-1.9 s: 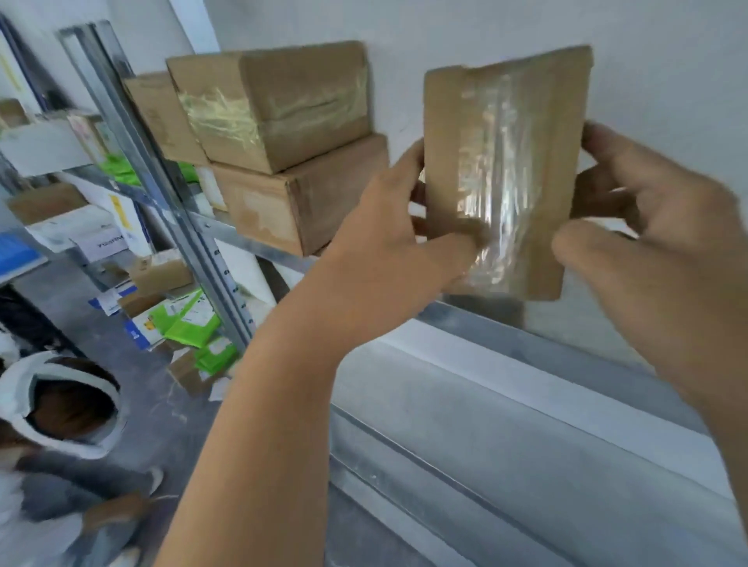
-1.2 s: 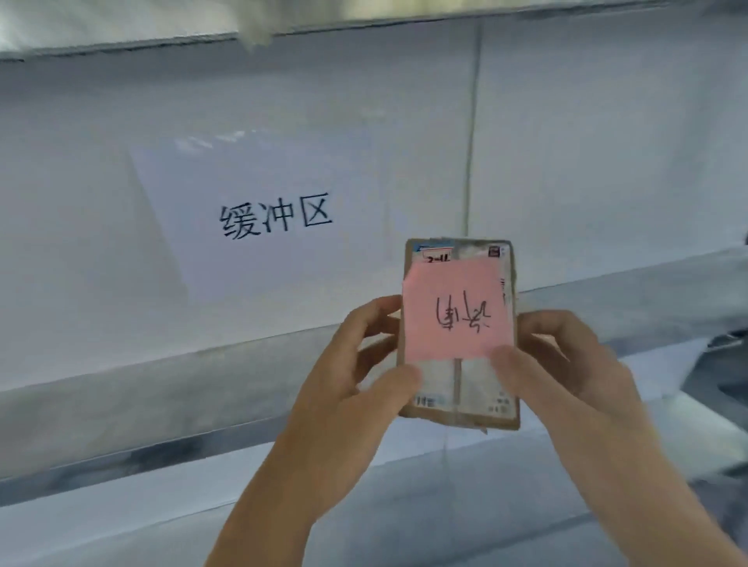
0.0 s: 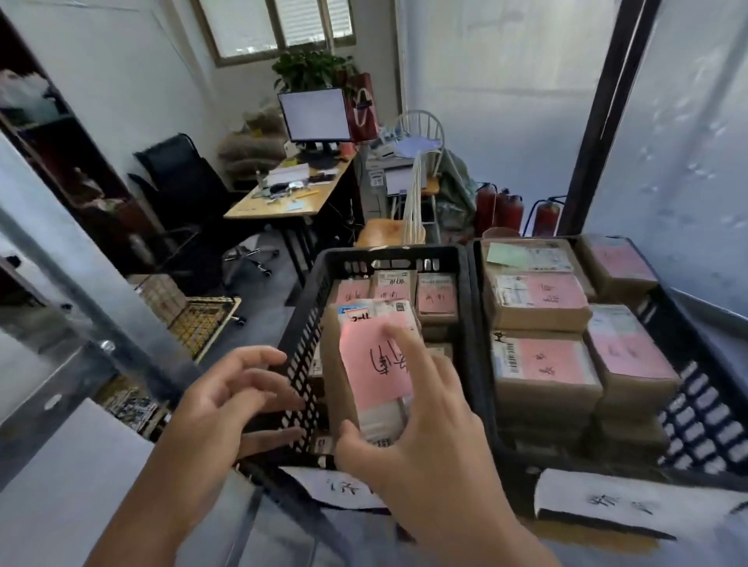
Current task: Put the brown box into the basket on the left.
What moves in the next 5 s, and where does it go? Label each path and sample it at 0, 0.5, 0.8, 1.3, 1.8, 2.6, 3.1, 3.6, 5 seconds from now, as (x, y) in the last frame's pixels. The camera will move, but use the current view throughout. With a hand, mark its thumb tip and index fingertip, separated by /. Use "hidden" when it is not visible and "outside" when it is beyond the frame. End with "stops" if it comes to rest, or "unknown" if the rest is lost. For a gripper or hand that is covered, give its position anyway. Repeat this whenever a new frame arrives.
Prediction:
small taped brown box with pink note: (372, 372) (429, 304) (433, 336) (422, 324) (419, 336) stops
left hand: (259, 395)/(292, 377) (292, 301)/(311, 284) (312, 289)/(329, 276) (317, 272)/(334, 263) (299, 252)/(278, 193) unknown
right hand: (337, 433)/(383, 324) (402, 328)/(429, 271) (396, 349)/(433, 316) (383, 323)/(435, 288) (332, 239)/(332, 188) unknown

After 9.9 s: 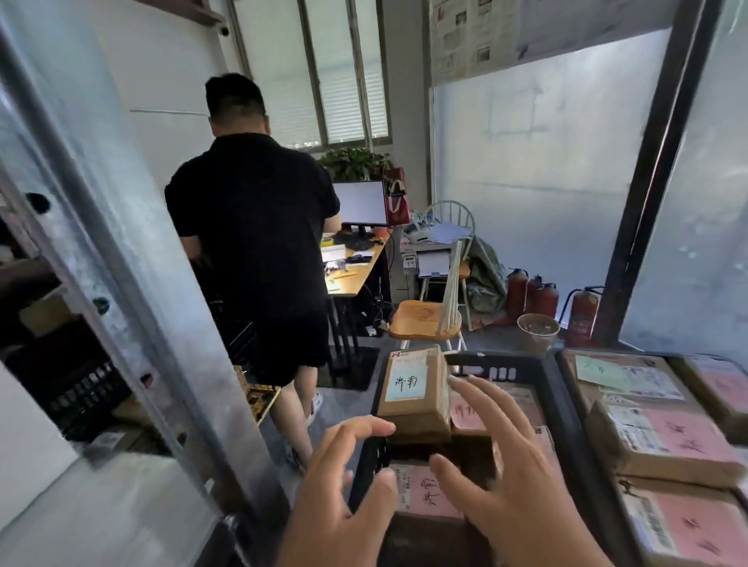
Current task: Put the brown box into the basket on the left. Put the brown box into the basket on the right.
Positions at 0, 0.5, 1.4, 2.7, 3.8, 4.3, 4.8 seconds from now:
left hand: (393, 478)/(397, 421) outside/(422, 554) unknown
right hand: (422, 465)/(440, 380) outside/(484, 509) unknown

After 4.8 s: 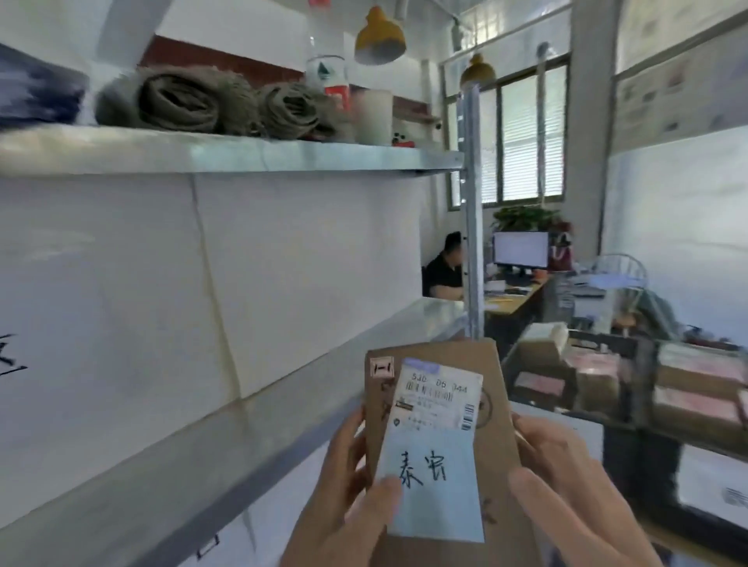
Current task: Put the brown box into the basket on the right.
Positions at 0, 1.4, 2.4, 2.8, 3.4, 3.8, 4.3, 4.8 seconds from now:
large brown box with printed plant logo and blue note: (444, 456) outside outside (727, 329) (725, 344) stops
left hand: (418, 496)/(383, 413) (730, 360)/outside (674, 327)/(695, 309) (635, 341)/(653, 319) (640, 307)/(645, 288) (566, 317)/(555, 292) unknown
right hand: (536, 502)/(527, 421) outside outside (730, 346)/(691, 319) (687, 287)/(666, 270) (589, 307)/(560, 277) outside unknown

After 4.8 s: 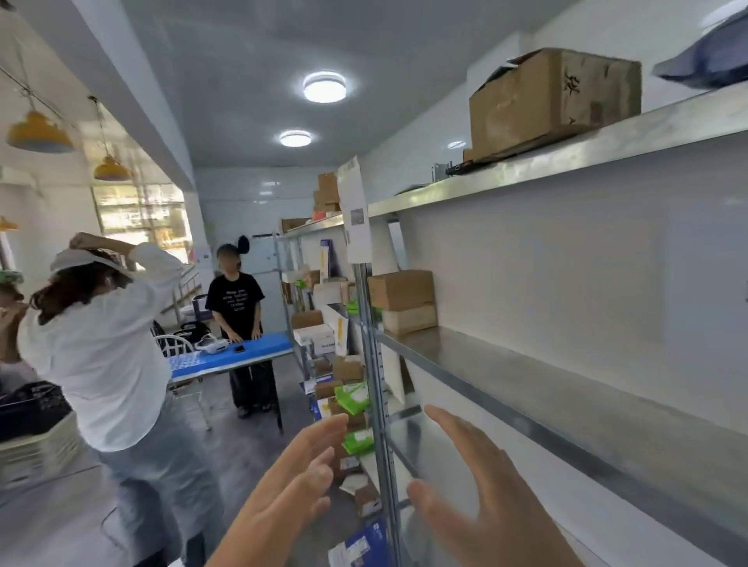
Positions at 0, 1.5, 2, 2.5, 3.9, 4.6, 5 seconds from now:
plain brown box with blue note: (401, 289) (386, 283) (409, 284) (501, 332) hidden hidden hidden
left hand: (343, 459)/(344, 418) (369, 286)/(369, 279) (396, 297)/(402, 287) (459, 352)/(480, 321) unknown

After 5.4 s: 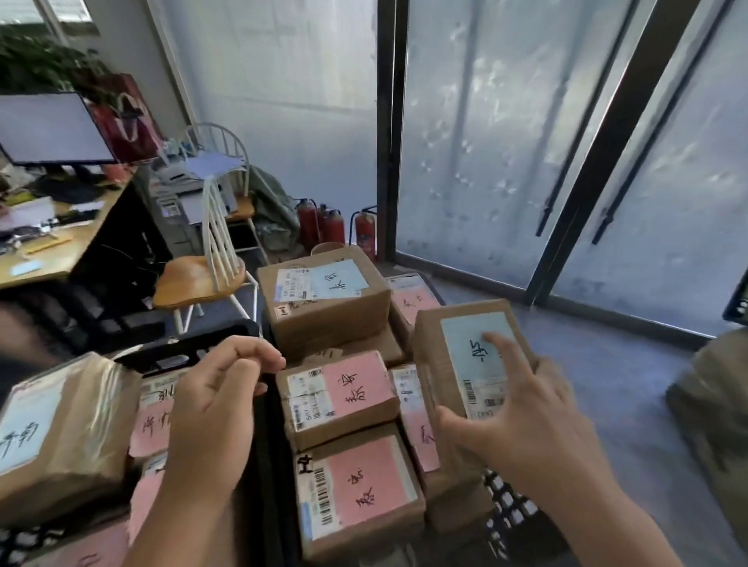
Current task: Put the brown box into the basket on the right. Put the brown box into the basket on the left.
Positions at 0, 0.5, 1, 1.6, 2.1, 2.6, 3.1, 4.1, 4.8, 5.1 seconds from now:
plain brown box with blue note: (477, 376) (440, 349) (520, 396) hidden hidden hidden hidden hidden hidden hidden
left hand: (251, 361)/(286, 364) (300, 321)/(319, 310) outside/(34, 544) unknown
right hand: (432, 411)/(482, 327) (421, 331)/(424, 269) (398, 321)/(357, 223) unknown

